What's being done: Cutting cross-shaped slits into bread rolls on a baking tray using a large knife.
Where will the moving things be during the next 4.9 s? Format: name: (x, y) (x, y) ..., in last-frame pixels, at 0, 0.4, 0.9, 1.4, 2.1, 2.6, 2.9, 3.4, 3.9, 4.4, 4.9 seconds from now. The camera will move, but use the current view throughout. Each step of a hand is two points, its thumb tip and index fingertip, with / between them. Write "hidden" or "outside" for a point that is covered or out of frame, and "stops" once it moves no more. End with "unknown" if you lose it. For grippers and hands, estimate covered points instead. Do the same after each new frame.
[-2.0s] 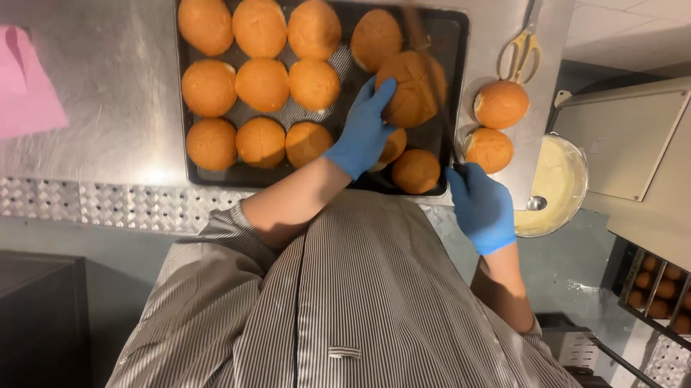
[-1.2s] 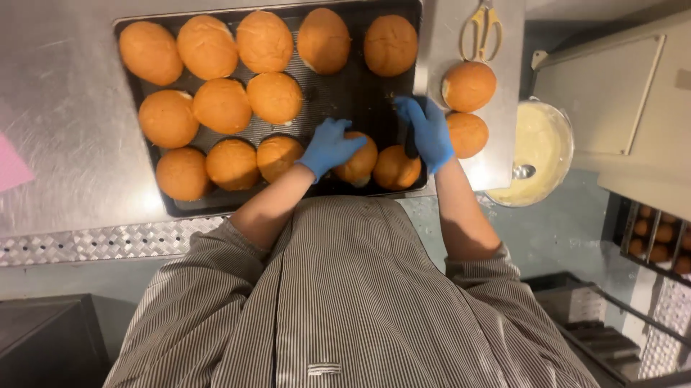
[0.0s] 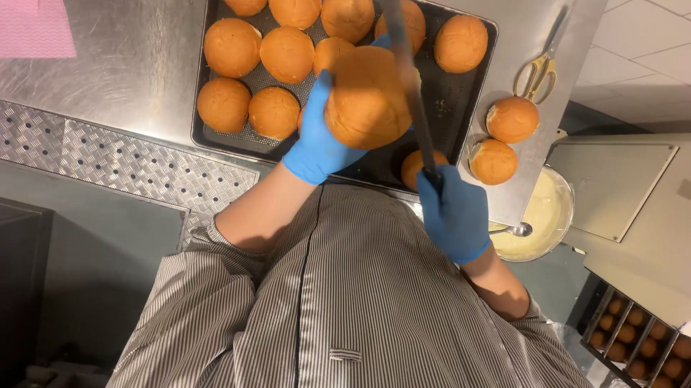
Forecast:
large bread knife: (410, 86) (396, 92) (384, 97) (391, 97) (425, 101) (426, 102) (416, 106) (402, 101) (426, 140) (432, 114) (419, 105)
round bread roll with torn edge: (369, 97) (390, 113) (384, 104) (402, 120) (406, 104) (419, 118) (416, 134) (404, 123) (377, 111) (394, 101) (419, 129)
left hand: (322, 71)/(379, 58) (353, 90)/(394, 76) (342, 81)/(389, 71) (355, 98)/(403, 86) (356, 78)/(404, 68) (374, 109)/(406, 97) (373, 119)/(407, 107) (358, 107)/(405, 99) (328, 98)/(374, 89) (354, 85)/(397, 71) (373, 119)/(392, 113)
right hand: (422, 180)/(429, 174) (414, 180)/(421, 176) (414, 195)/(424, 192) (418, 200)/(427, 198) (437, 202)/(445, 201) (435, 193)/(446, 195) (430, 200)/(439, 198) (420, 194)/(426, 191) (460, 225)/(463, 219) (430, 208)/(437, 204) (421, 198)/(427, 194)

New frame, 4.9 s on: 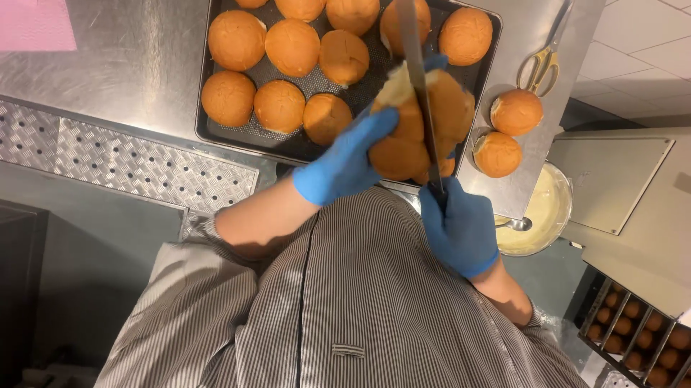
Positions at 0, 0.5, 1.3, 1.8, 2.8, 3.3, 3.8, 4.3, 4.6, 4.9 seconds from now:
large bread knife: (422, 97) (406, 91) (476, 111) (511, 136) (434, 102) (431, 99) (434, 96) (402, 91) (399, 88) (388, 94)
round bread roll with torn edge: (421, 123) (408, 95) (395, 102) (405, 76) stops
round bread roll: (434, 167) (434, 167) (434, 167) (434, 167) (404, 102) (405, 102) (424, 116) (402, 95) (408, 109) (403, 110)
left hand: (374, 113)/(394, 106) (362, 77)/(410, 68) (377, 89)/(379, 82) (424, 171)/(432, 136) (364, 79)/(409, 80) (350, 68)/(424, 62) (392, 101)/(438, 81) (361, 70)/(409, 68) (366, 91)/(415, 76) (364, 77)/(410, 64)
right hand: (424, 194)/(430, 190) (419, 189)/(429, 189) (456, 170)/(451, 178) (467, 181)/(461, 176) (441, 184)/(449, 179) (434, 188)/(444, 183) (433, 177)/(442, 176) (422, 187)/(430, 180) (417, 184)/(420, 182) (433, 187)/(444, 182)

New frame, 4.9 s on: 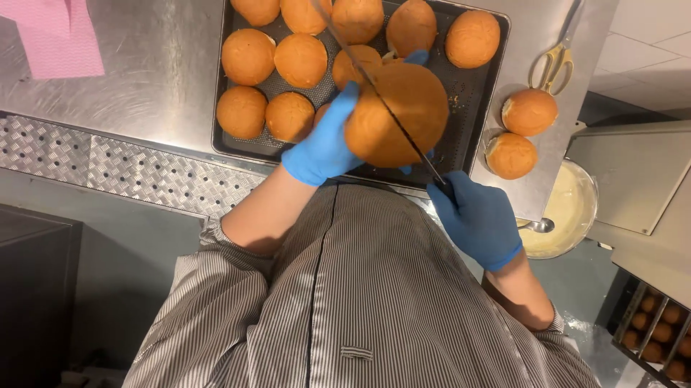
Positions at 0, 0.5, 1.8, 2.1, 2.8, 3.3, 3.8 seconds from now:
large bread knife: (382, 99) (448, 105) (409, 92) (395, 104) (433, 105) (419, 107) (408, 93)
round bread roll: (396, 114) (390, 89) (419, 120) (404, 122) (416, 109) (413, 99) (416, 108)
left hand: (355, 83)/(402, 69) (337, 61)/(400, 53) (375, 111)/(421, 92) (360, 90)/(406, 90) (377, 94)/(422, 76) (370, 79)/(419, 69) (370, 88)/(423, 63)
right hand: (431, 190)/(442, 185) (463, 196)/(473, 193) (423, 189)/(431, 186) (433, 187)/(443, 182) (434, 203)/(437, 196) (429, 208)/(433, 202) (424, 208)/(430, 204)

